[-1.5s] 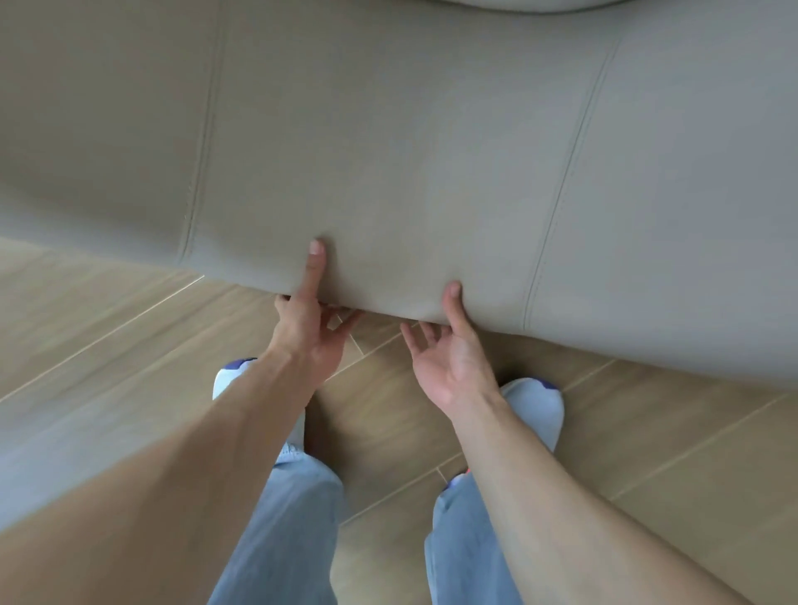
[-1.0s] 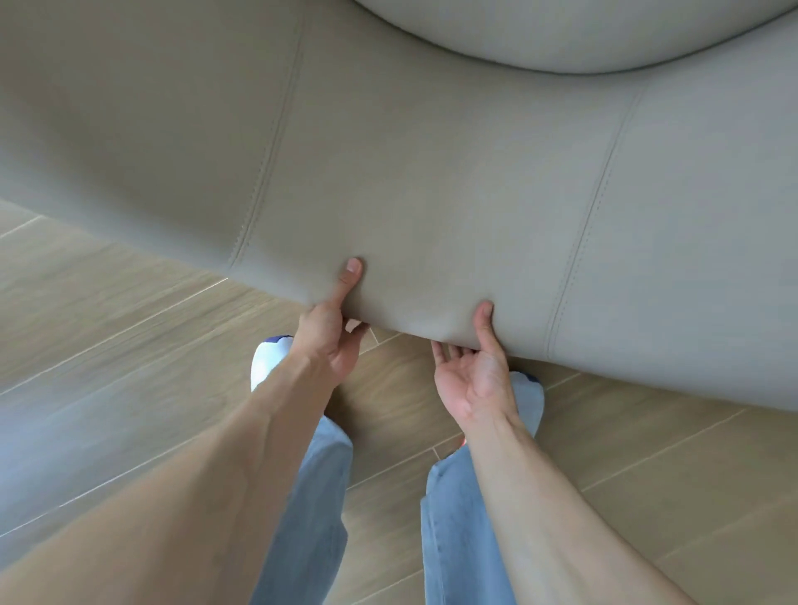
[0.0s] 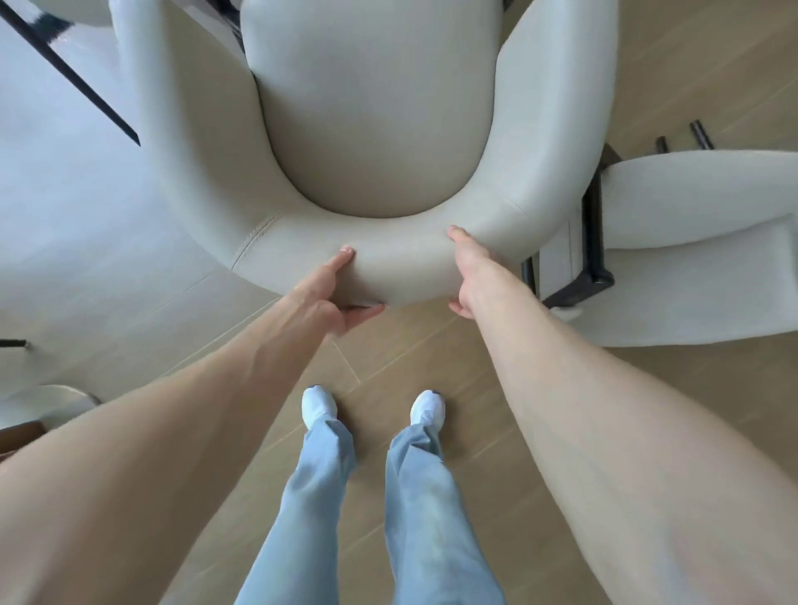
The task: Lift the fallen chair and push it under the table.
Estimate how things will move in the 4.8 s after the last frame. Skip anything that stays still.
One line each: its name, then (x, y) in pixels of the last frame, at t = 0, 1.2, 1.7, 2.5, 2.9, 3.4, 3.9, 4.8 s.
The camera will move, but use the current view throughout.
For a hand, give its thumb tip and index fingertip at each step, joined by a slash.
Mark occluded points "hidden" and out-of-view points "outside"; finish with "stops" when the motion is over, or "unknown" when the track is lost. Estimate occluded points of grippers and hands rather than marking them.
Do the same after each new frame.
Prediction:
cream armchair with black frame: (374, 143) outside (337, 85) stops
cream armchair with black frame: (686, 250) (686, 250) (686, 250) (686, 250) (686, 250) (640, 282) (777, 259) outside
left hand: (370, 245)/(356, 281) outside/(318, 60) (608, 254)/(591, 267) (700, 330)/(709, 339) (609, 329)/(591, 344) (585, 324)/(565, 326) (653, 349)/(631, 364) outside/(779, 184)
right hand: (444, 222)/(456, 254) (458, 61)/(452, 106) (718, 259)/(686, 269) (702, 319)/(699, 324) (652, 339)/(654, 349) (651, 331)/(645, 328) (754, 346)/(743, 356) outside

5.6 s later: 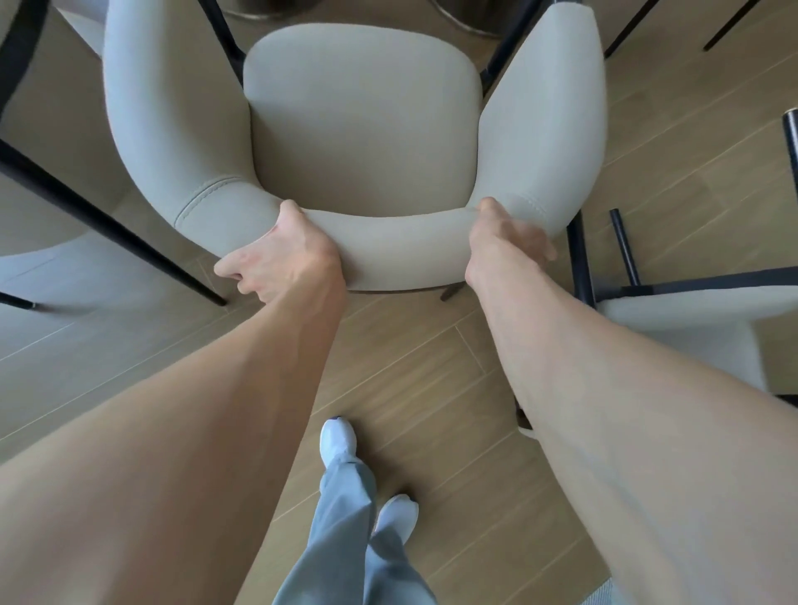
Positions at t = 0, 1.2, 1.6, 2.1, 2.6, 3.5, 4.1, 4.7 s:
cream armchair with black frame: (362, 156) (363, 135) (506, 196) stops
cream armchair with black frame: (692, 331) (692, 331) (692, 331) (692, 331) (692, 331) (580, 346) (630, 371) (797, 336)
left hand: (283, 208)/(246, 253) (304, 149)/(284, 205) (475, 467)/(465, 466) outside (664, 452)/(661, 458) (562, 410)/(549, 412) (613, 451)/(595, 454) (790, 441)/(755, 461)
right hand: (479, 201)/(518, 245) (474, 288)/(488, 300) (675, 549)/(654, 550) outside (684, 458)/(673, 453) (625, 403)/(612, 401) (679, 441)/(669, 444) outside

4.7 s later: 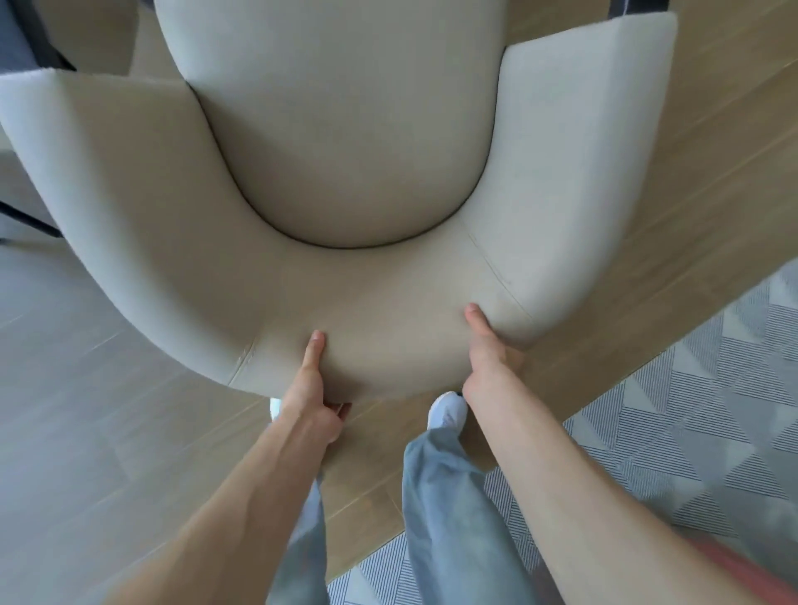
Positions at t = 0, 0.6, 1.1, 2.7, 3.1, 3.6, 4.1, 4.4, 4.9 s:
cream armchair with black frame: (349, 193) (347, 107) outside outside outside outside outside outside outside
left hand: (329, 325)/(330, 357) (308, 219)/(303, 253) (245, 48)/(237, 136) outside outside outside outside (250, 3)/outside outside
right hand: (466, 299)/(482, 344) (465, 191)/(490, 247) (453, 25)/(486, 92) outside outside outside outside outside outside

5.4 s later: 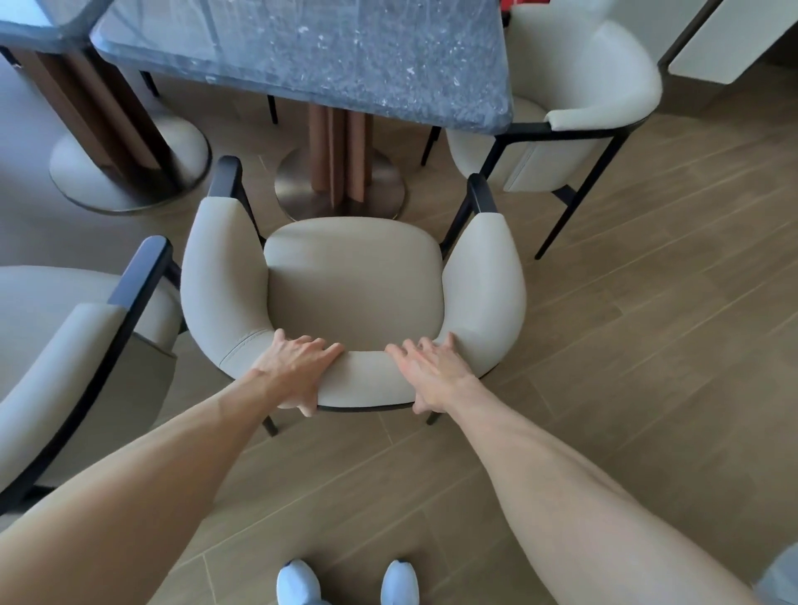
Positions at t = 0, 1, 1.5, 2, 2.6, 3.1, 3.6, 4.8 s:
cream armchair with black frame: (355, 303) (346, 287) (345, 289) (344, 290) (346, 284) (347, 291) (362, 297) (362, 297)
left hand: (315, 407)/(337, 355) (283, 391)/(320, 333) (288, 392)/(321, 331) (273, 380)/(310, 325) (257, 372)/(295, 315) (286, 392)/(314, 326) (224, 268)/(286, 254) unknown
right hand: (427, 401)/(402, 355) (374, 407)/(371, 341) (371, 402)/(371, 341) (382, 391)/(377, 342) (361, 385)/(358, 340) (367, 398)/(369, 339) (351, 279)/(360, 247) unknown

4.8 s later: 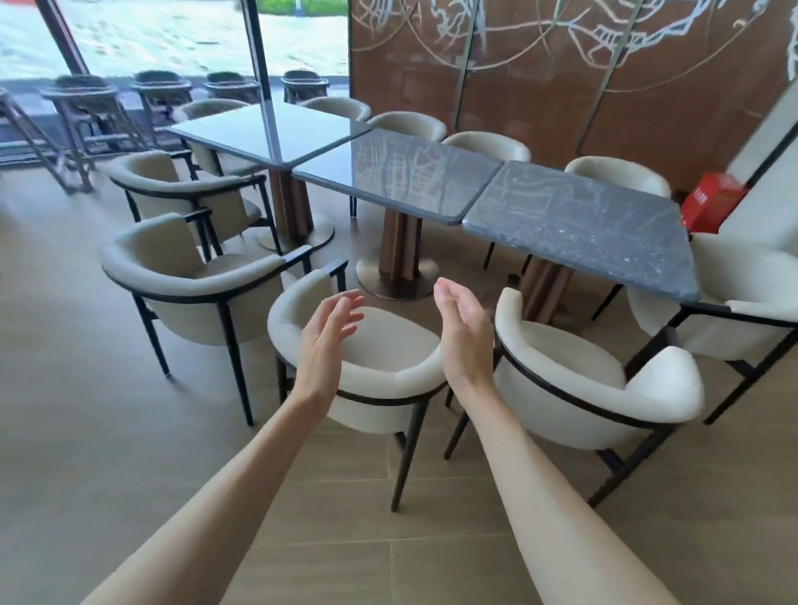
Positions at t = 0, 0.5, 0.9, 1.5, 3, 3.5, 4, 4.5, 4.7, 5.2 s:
cream armchair with black frame: (374, 362) (374, 362) (374, 362) (372, 348) (396, 303) stops
left hand: (343, 298)/(361, 294) (299, 289)/(303, 285) (287, 354)/(307, 325) (303, 341)/(327, 328) (347, 308)/(367, 290) (333, 220)/(346, 233) (213, 140)/(240, 149) outside/(29, 147) outside (1, 110)/(33, 122)
right hand: (438, 290)/(433, 281) (358, 303)/(370, 306) (328, 380)/(347, 346) (350, 362)/(352, 335) (367, 311)/(384, 298) (387, 235)/(386, 244) (276, 148)/(270, 148) (104, 151)/(117, 156) (24, 133)/(41, 137) (50, 126)/(66, 130)

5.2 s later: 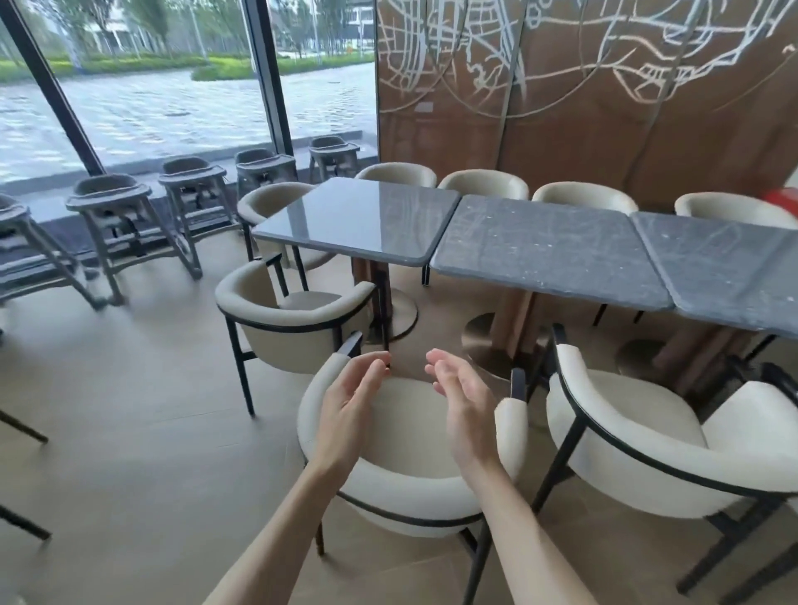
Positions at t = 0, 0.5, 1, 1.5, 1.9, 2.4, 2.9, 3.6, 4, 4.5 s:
cream armchair with black frame: (409, 443) (409, 443) (405, 454) (409, 437) (427, 403) (433, 379) (436, 374) stops
left hand: (380, 363)/(394, 358) (354, 416)/(352, 403) (318, 495)/(355, 447) (335, 449)/(368, 429) (365, 414)/(394, 392) (376, 383)/(404, 365) (388, 393)/(405, 361) (383, 388)/(402, 361) (404, 303)/(407, 303) (285, 273)/(316, 271)
right hand: (439, 365)/(426, 353) (398, 407)/(408, 413) (393, 522)/(401, 470) (408, 487)/(407, 454) (433, 440)/(429, 414) (441, 406)/(439, 386) (430, 410)/(439, 381) (430, 403)/(436, 380) (417, 310)/(426, 312) (385, 269)/(376, 265)

